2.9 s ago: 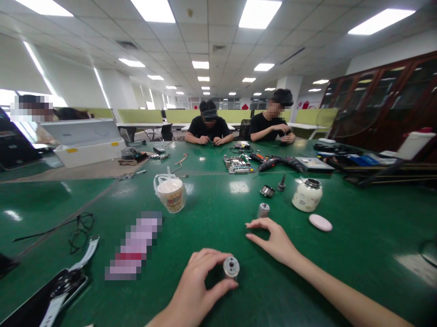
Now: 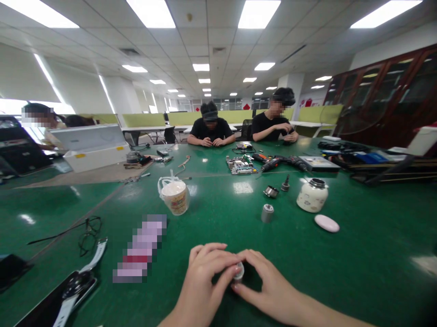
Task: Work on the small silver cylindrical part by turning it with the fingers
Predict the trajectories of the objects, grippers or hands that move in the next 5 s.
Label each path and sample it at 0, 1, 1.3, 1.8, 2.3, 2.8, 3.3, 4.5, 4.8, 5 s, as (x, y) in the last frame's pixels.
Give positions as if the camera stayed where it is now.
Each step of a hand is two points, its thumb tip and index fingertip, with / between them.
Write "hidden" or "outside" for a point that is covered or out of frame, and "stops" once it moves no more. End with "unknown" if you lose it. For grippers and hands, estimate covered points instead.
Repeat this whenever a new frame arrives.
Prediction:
left hand: (238, 269)/(245, 264) (243, 286)/(241, 267) (242, 287)/(239, 266) (241, 286)/(239, 266) (242, 287)/(242, 265) (241, 290)/(235, 253) (237, 265)/(245, 261) (237, 269)/(239, 266) (235, 270)/(244, 263) (239, 284)/(238, 251)
right hand: (237, 285)/(232, 269) (243, 269)/(239, 259) (245, 242)/(249, 235) (253, 238)/(254, 227) (238, 267)/(236, 259) (254, 268)/(243, 251) (235, 284)/(228, 269) (237, 286)/(230, 270) (238, 287)/(231, 269) (251, 278)/(240, 254)

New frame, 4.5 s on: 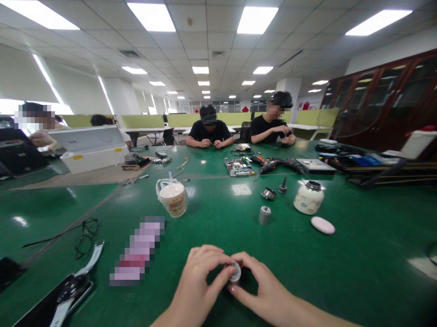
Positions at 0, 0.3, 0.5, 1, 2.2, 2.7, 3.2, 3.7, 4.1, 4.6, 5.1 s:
left hand: (234, 271)/(236, 268) (232, 272)/(241, 264) (235, 286)/(235, 253) (237, 286)/(238, 267) (238, 287)/(236, 266) (238, 288)/(237, 265) (237, 288)/(237, 269) (229, 279)/(234, 266) (232, 269)/(238, 266) (207, 247)/(210, 244) (231, 266)/(234, 262)
right hand: (234, 288)/(227, 272) (235, 289)/(228, 271) (248, 280)/(237, 256) (242, 268)/(240, 263) (246, 239)/(244, 241) (237, 267)/(235, 274) (241, 265)/(244, 268) (236, 290)/(229, 268) (233, 288)/(228, 269) (235, 291)/(229, 271) (234, 290)/(230, 272)

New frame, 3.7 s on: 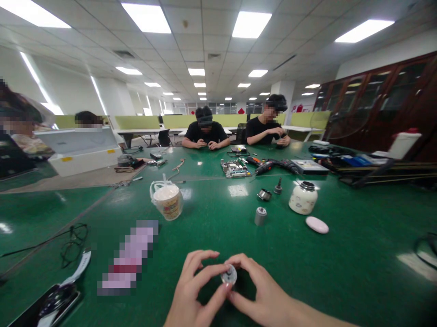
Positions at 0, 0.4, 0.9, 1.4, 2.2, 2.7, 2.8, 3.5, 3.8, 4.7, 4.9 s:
left hand: (224, 283)/(229, 270) (227, 273)/(233, 269) (202, 251)/(205, 247) (226, 269)/(229, 265) (232, 293)/(233, 258) (234, 292)/(235, 272) (233, 292)/(235, 270) (235, 293)/(234, 269) (234, 294)/(233, 270) (233, 294)/(226, 252) (224, 276)/(226, 267)
right hand: (231, 294)/(224, 271) (229, 292)/(223, 272) (230, 295)/(224, 274) (230, 294)/(225, 275) (244, 274)/(235, 254) (238, 270)/(235, 266) (234, 274)/(230, 267) (243, 243)/(243, 240) (242, 242)/(239, 240) (244, 276)/(235, 251) (234, 296)/(225, 265)

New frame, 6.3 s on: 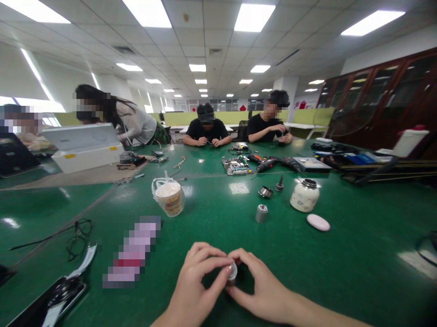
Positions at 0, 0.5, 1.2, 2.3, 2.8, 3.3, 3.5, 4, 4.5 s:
left hand: (229, 270)/(235, 261) (233, 284)/(233, 265) (233, 285)/(232, 267) (233, 285)/(232, 266) (229, 279)/(224, 247) (223, 255)/(230, 250) (205, 243)/(209, 238) (219, 254)/(224, 250) (233, 281)/(231, 244)
right hand: (234, 290)/(226, 267) (247, 269)/(240, 260) (240, 240)/(244, 235) (231, 267)/(229, 268) (243, 282)/(233, 250) (231, 287)/(226, 268) (231, 290)/(225, 270) (231, 289)/(225, 269) (240, 286)/(230, 255)

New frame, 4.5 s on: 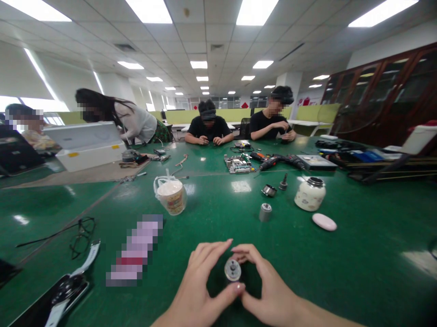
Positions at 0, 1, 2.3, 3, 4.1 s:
left hand: (237, 282)/(234, 244) (238, 288)/(236, 270) (239, 287)/(235, 269) (232, 269)/(239, 265) (215, 252)/(218, 249)
right hand: (244, 287)/(233, 256) (247, 231)/(248, 227) (248, 244)/(245, 243) (234, 287)/(228, 268) (235, 288)/(229, 270)

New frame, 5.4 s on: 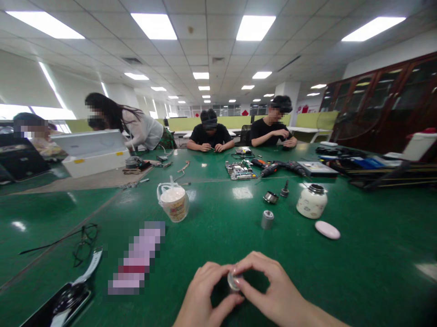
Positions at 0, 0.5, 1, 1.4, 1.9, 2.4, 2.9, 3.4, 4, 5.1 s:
left hand: (238, 297)/(238, 274) (239, 296)/(235, 270) (239, 298)/(236, 272) (238, 300)/(236, 270) (239, 315)/(227, 248) (234, 277)/(237, 274) (210, 259)/(211, 245) (234, 278)/(238, 273) (238, 299)/(235, 268) (237, 301)/(234, 276)
right hand: (235, 280)/(231, 279) (250, 240)/(249, 235) (238, 257)/(237, 253) (235, 271)/(236, 271) (235, 290)/(244, 261) (231, 303)/(232, 280) (234, 300)/(231, 278) (234, 300)/(232, 282) (251, 293)/(242, 269) (250, 243)/(253, 243)

